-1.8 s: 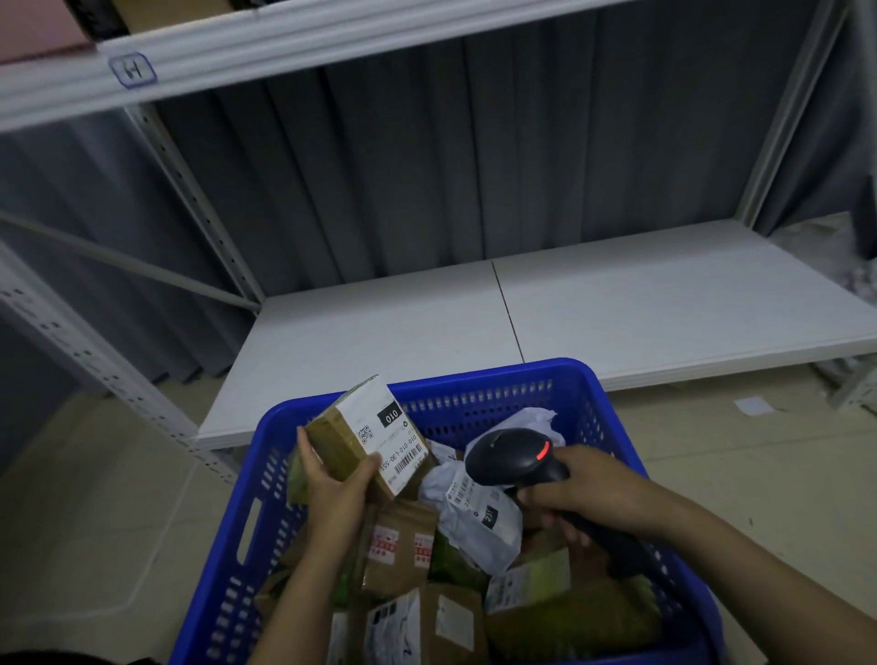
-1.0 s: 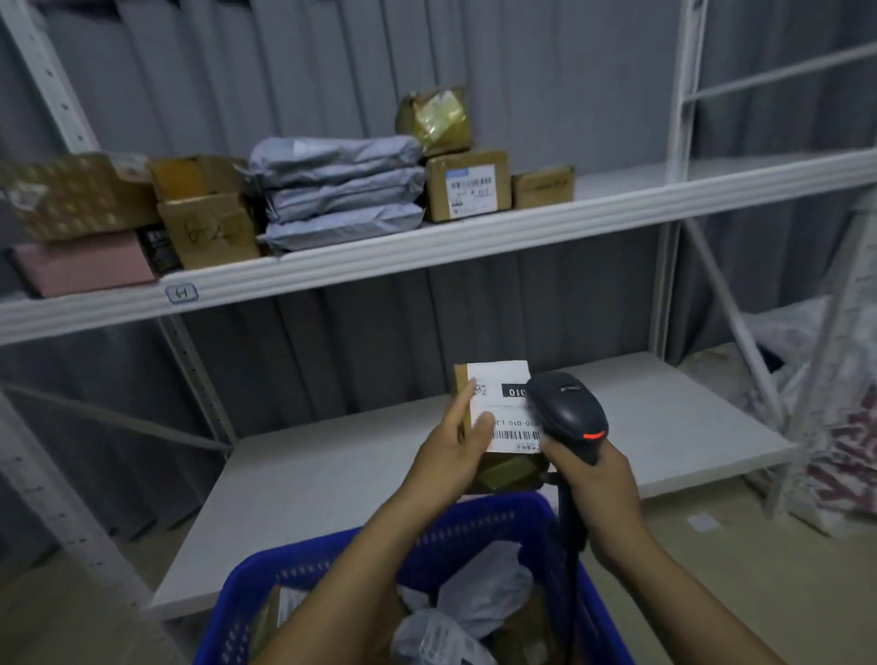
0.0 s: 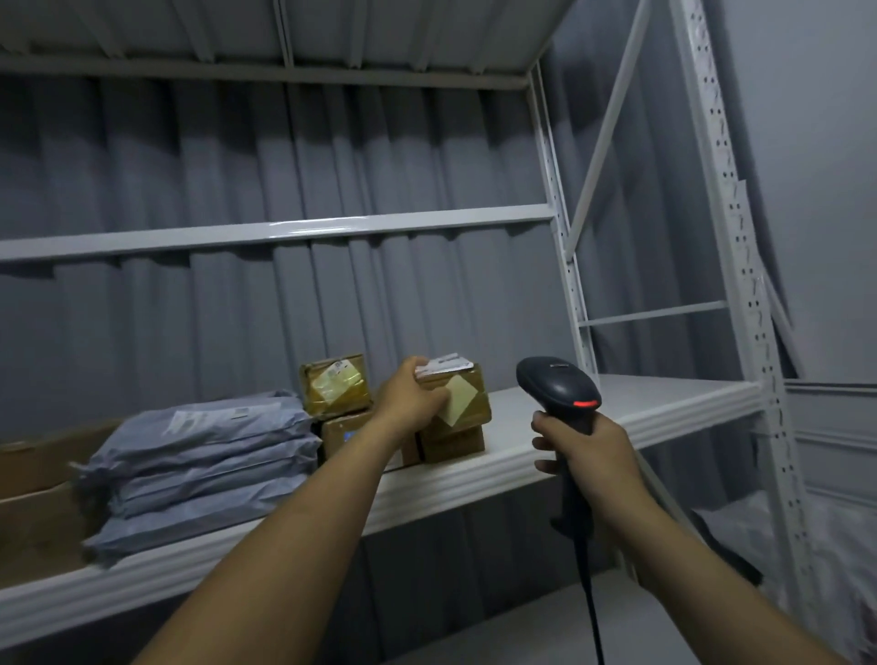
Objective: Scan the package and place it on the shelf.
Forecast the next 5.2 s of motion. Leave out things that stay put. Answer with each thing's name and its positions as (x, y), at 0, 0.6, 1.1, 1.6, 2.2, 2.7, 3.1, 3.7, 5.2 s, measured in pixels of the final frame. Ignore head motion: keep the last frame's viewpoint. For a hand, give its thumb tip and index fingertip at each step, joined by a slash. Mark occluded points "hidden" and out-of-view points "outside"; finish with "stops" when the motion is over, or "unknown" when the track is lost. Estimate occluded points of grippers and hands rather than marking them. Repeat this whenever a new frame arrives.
black handheld barcode scanner: (560, 391) (558, 419) (546, 428) outside outside outside outside outside outside
small brown box with white 010 label: (451, 396) (452, 391) (443, 385) (433, 390) stops
left hand: (450, 390)/(430, 359) (460, 425)/(459, 385) (465, 427)/(446, 382) outside/(431, 604) outside outside outside outside unknown
right hand: (536, 417)/(540, 417) (537, 446)/(542, 448) (530, 454)/(536, 464) outside outside outside outside outside outside

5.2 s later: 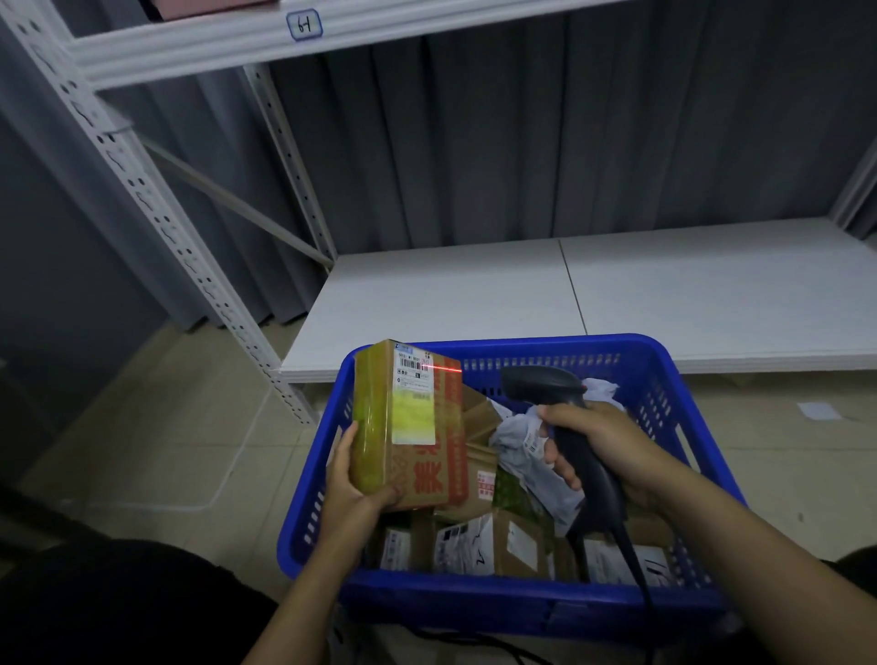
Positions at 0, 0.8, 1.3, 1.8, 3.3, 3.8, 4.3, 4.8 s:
black handheld barcode scanner: (548, 391) (686, 299) outside outside outside (712, 374) (674, 399) (660, 363)
yellow-taped box with red print: (408, 425) (550, 284) outside outside outside stops
crumpled grey mailer bag: (534, 463) (534, 463) (534, 463) (534, 463) (534, 463) (534, 463) (558, 473) (593, 387)
left hand: (400, 489)/(358, 420) (479, 297)/(482, 277) outside outside outside (596, 430)/(591, 397) (552, 464)/(552, 412) (606, 411)/(563, 371)
right hand: (536, 407)/(538, 434) (653, 329)/(654, 337) outside outside outside (692, 402)/(704, 419) (661, 421)/(670, 431) (638, 378)/(635, 382)

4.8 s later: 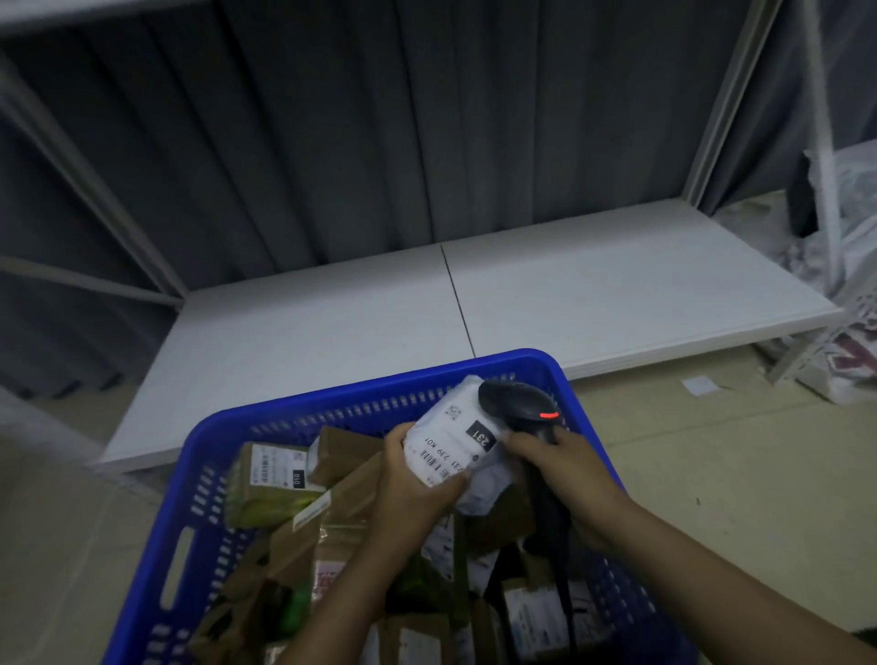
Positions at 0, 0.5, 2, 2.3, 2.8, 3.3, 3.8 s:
black handheld barcode scanner: (522, 410) (472, 433) (88, 115) hidden hidden outside outside
crumpled grey mailer bag: (459, 441) (358, 427) (72, 231) outside hidden outside outside
left hand: (473, 474)/(423, 428) (350, 461)/(323, 434) outside unknown
right hand: (498, 434)/(499, 436) (464, 465)/(466, 479) (84, 237)/(122, 270) unknown

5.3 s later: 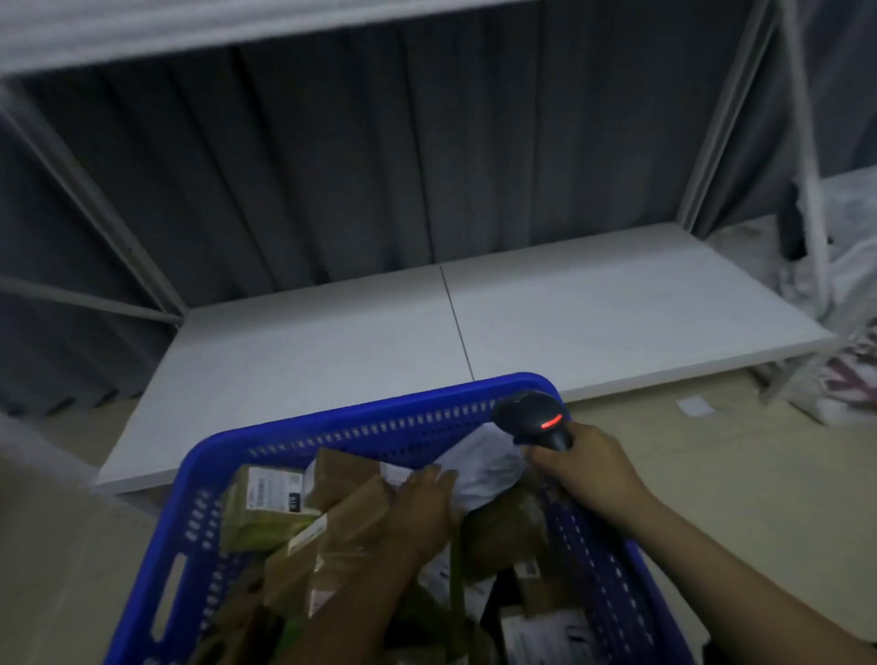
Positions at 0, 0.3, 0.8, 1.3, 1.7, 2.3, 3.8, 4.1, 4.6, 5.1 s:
black handheld barcode scanner: (534, 420) (587, 393) (573, 397) (553, 387) (519, 378) (459, 406) (68, 80) outside outside outside
light grey mailer bag: (482, 463) (478, 455) (478, 456) (490, 430) (441, 422) (325, 451) outside outside outside outside
left hand: (459, 500)/(453, 470) (516, 475)/(514, 429) (478, 470)/(470, 449) (447, 420)/(450, 429) (488, 445)/(405, 373) (330, 471)/(291, 449) outside outside outside outside
right hand: (527, 447)/(542, 454) (575, 416)/(586, 433) (564, 420)/(576, 435) (538, 415)/(540, 422) (493, 399)/(488, 417) (453, 432)/(459, 453) (26, 183)/(48, 190) outside outside outside

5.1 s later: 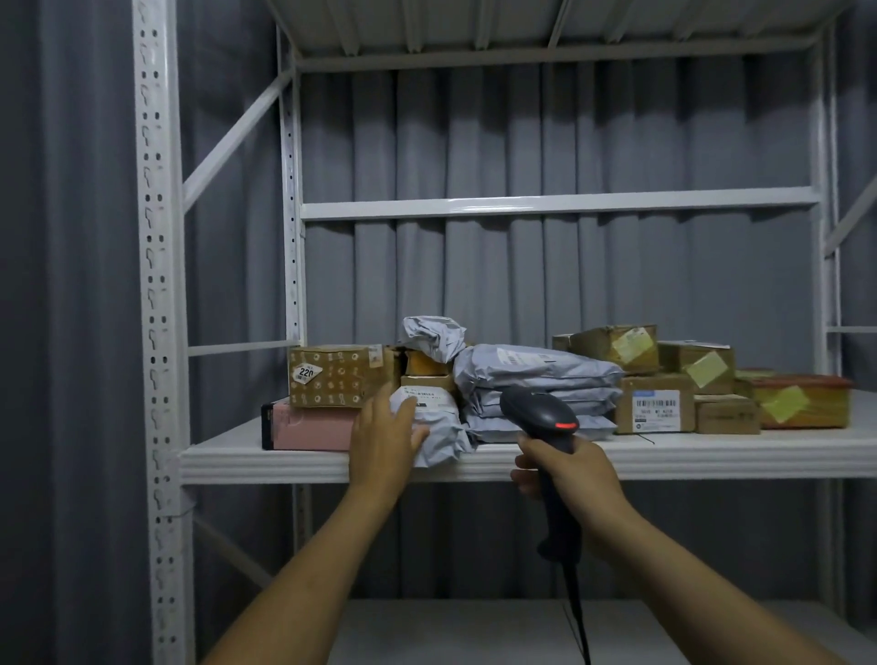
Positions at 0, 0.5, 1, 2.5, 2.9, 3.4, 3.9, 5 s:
black handheld barcode scanner: (541, 417) (536, 446) outside outside outside outside outside outside
left hand: (425, 433)/(412, 403) (444, 468)/(437, 415) outside outside outside outside outside outside
right hand: (519, 441)/(521, 447) (516, 470)/(524, 489) outside outside outside outside outside outside

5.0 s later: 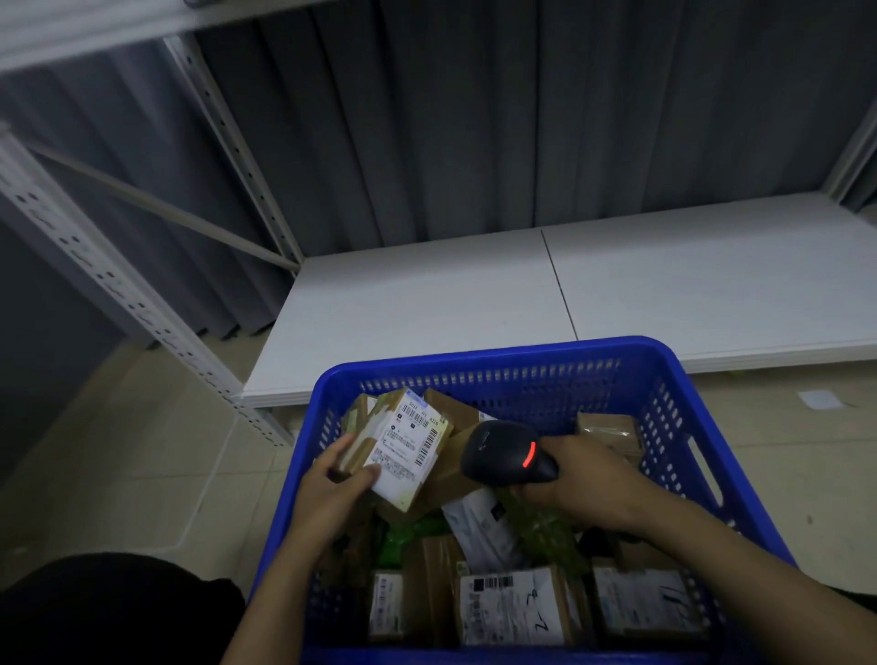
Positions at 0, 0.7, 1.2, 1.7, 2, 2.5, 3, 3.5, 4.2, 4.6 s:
black handheld barcode scanner: (507, 455) outside hidden hidden outside outside outside outside (649, 390) (599, 372)
taped brown box with red-and-white stickers: (399, 450) outside hidden hidden hidden outside outside hidden hidden hidden
left hand: (375, 468)/(355, 431) (595, 153)/(621, 180) outside unknown
right hand: (515, 486)/(526, 476) (824, 212)/(824, 204) outside outside outside outside outside outside (631, 415)/(642, 432) (585, 394)/(592, 408)

